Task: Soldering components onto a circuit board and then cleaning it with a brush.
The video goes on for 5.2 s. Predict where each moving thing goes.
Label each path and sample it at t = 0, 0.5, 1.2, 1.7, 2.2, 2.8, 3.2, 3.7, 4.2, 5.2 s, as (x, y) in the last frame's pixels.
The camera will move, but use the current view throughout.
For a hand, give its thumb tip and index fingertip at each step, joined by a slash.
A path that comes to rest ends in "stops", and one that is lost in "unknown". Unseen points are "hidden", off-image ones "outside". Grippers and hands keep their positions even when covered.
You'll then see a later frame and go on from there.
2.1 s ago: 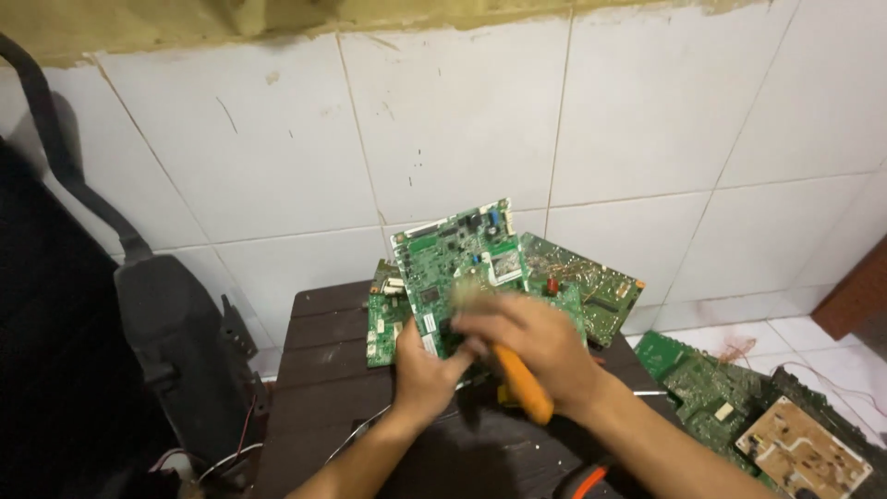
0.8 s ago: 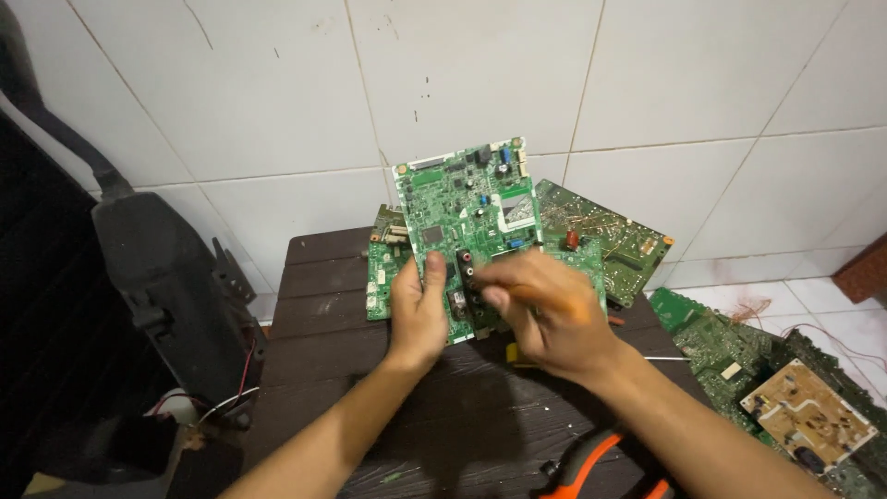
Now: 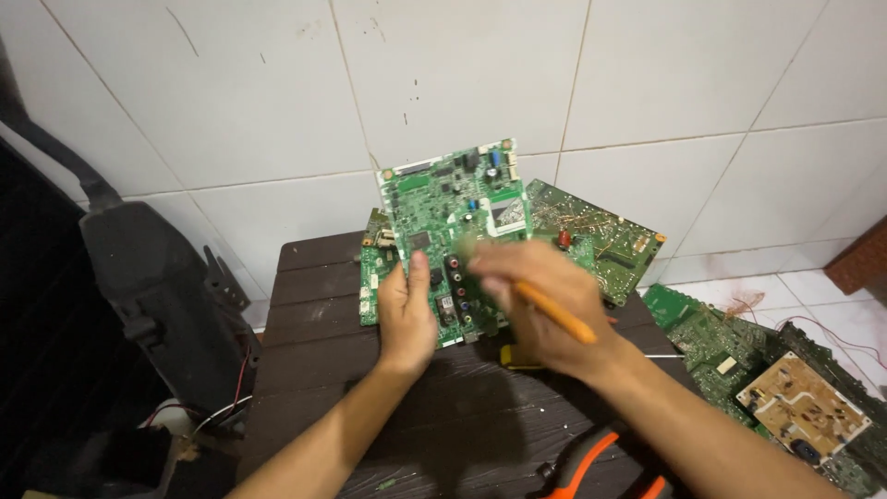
green circuit board with AV jacks: (460, 238) (456, 237) (466, 236) (461, 238) (463, 236) (457, 238) (430, 215) (445, 231) (446, 230) (452, 229)
orange-handled brush: (527, 291) (518, 304) (551, 295) (547, 294) (535, 295) (540, 295) (546, 316) (551, 298) (507, 316) (515, 300)
left hand: (408, 256)/(428, 296) (407, 256)/(423, 295) (415, 260)/(428, 299) (409, 257)/(419, 297) (412, 263)/(422, 300) (409, 257)/(422, 297) (381, 247)/(405, 277) (405, 252)/(422, 288) (402, 250)/(420, 285) (408, 252)/(429, 287)
right hand: (483, 275)/(476, 274) (473, 286)/(464, 286) (495, 280)/(486, 271) (496, 267)/(486, 270) (488, 286)/(483, 300) (486, 282)/(478, 296) (489, 291)/(477, 291) (487, 286)/(482, 278) (464, 316)/(466, 317) (464, 291)/(457, 286)

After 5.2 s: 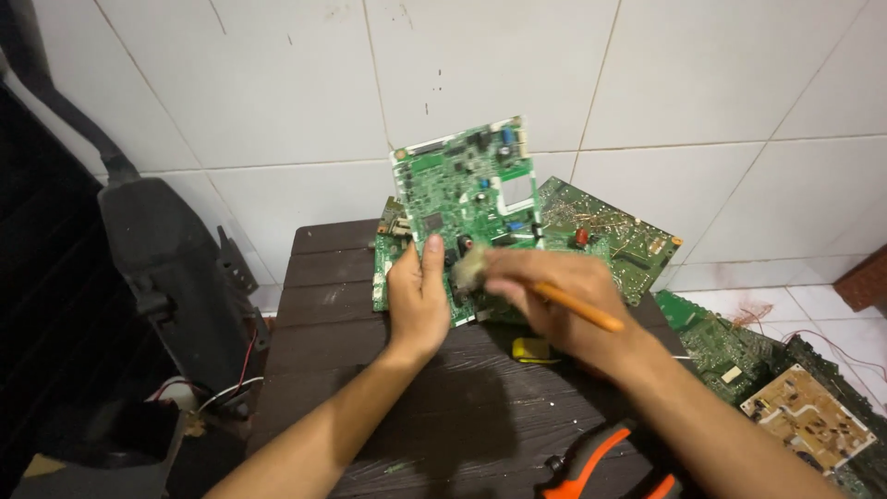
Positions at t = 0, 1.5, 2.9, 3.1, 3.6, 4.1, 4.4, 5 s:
green circuit board with AV jacks: (473, 218) (480, 218) (513, 225) (510, 224) (490, 219) (472, 227) stops
orange-handled brush: (538, 290) (564, 267) (591, 310) (628, 263) (553, 313) (537, 308) (582, 297) (588, 279)
left hand: (428, 239)/(446, 275) (434, 246)/(448, 279) (471, 264)/(479, 284) (471, 265)/(473, 302) (452, 253)/(461, 287) (443, 250)/(457, 284) (437, 251)/(458, 282) (428, 244)/(450, 274)
right hand: (486, 278)/(480, 273) (523, 260)/(518, 263) (534, 301)/(533, 277) (565, 246)/(567, 250) (506, 298)/(502, 291) (497, 294)/(500, 307) (529, 275)/(527, 311) (558, 243)/(537, 233)

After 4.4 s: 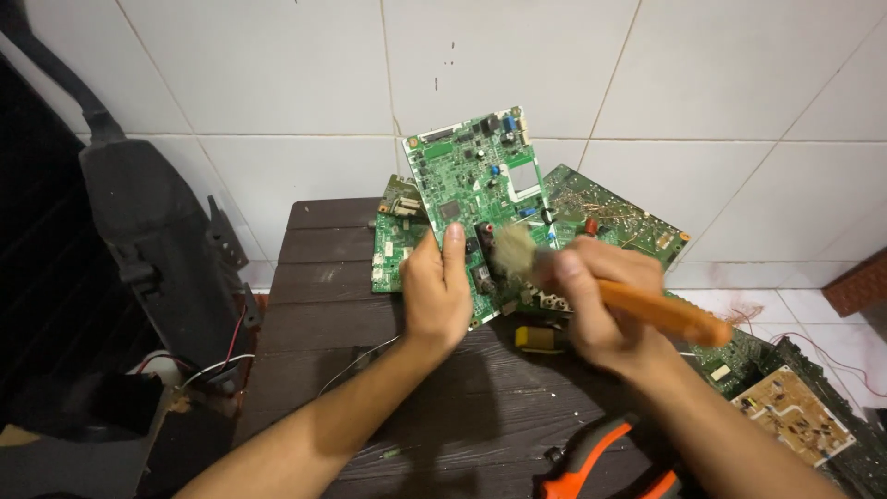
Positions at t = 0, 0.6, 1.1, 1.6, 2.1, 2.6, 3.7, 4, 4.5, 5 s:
green circuit board with AV jacks: (484, 212) (476, 214) (483, 211) (482, 208) (482, 197) (499, 210) (506, 224) (506, 222) (506, 215) (493, 223)
orange-handled brush: (603, 288) (607, 269) (564, 305) (580, 290) (641, 255) (629, 255) (622, 254) (619, 255) (645, 255) (632, 251)
left hand: (445, 233)/(464, 267) (435, 226)/(456, 259) (436, 226)/(457, 260) (438, 227)/(455, 263) (409, 215)/(433, 249) (497, 256)/(475, 239) (488, 257)/(473, 240) (492, 257)/(479, 239) (461, 259)/(458, 261) (397, 232)/(475, 212)
right hand: (548, 262)/(541, 300) (577, 230)/(555, 219) (520, 280)/(533, 310) (535, 269)/(532, 295) (612, 200)/(587, 192) (598, 212)/(575, 202) (568, 231)/(558, 225) (567, 227)/(558, 224) (584, 228)/(577, 241) (577, 230)/(572, 246)

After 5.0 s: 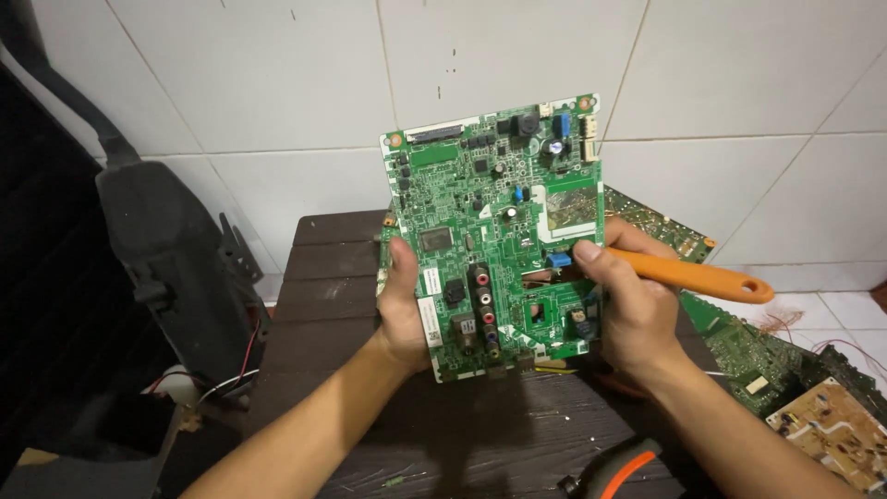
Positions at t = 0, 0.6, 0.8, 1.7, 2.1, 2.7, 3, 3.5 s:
left hand: (398, 250)/(480, 227) (418, 244)/(508, 211) (415, 254)/(504, 228) (420, 261)/(490, 237) (418, 264)/(494, 251) (414, 252)/(495, 244) (423, 244)/(527, 230) (421, 225)/(520, 220)
right hand: (589, 245)/(585, 261) (581, 253)/(577, 268) (582, 251)/(581, 266) (582, 258)/(570, 270) (579, 259)/(568, 267) (574, 259)/(565, 272) (572, 255)/(563, 269) (578, 249)/(575, 266)

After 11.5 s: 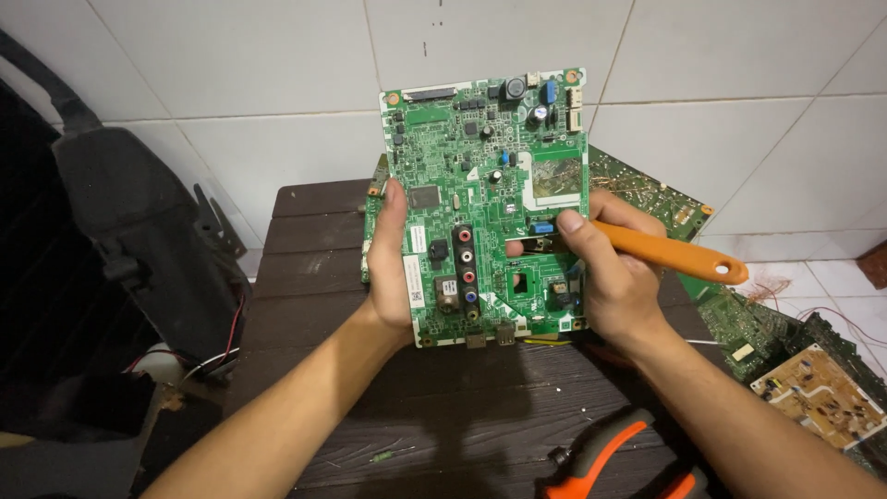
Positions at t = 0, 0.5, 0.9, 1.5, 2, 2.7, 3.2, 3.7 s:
orange-handled brush: (633, 243) (633, 245) (632, 247) (629, 244) (631, 247) (640, 259) stops
left hand: (412, 180)/(494, 181) (406, 178)/(504, 184) (409, 172)/(518, 188) (400, 183)/(514, 189) (402, 187)/(507, 187) (400, 196)/(504, 178) (402, 212)/(503, 179) (414, 233)/(499, 206)

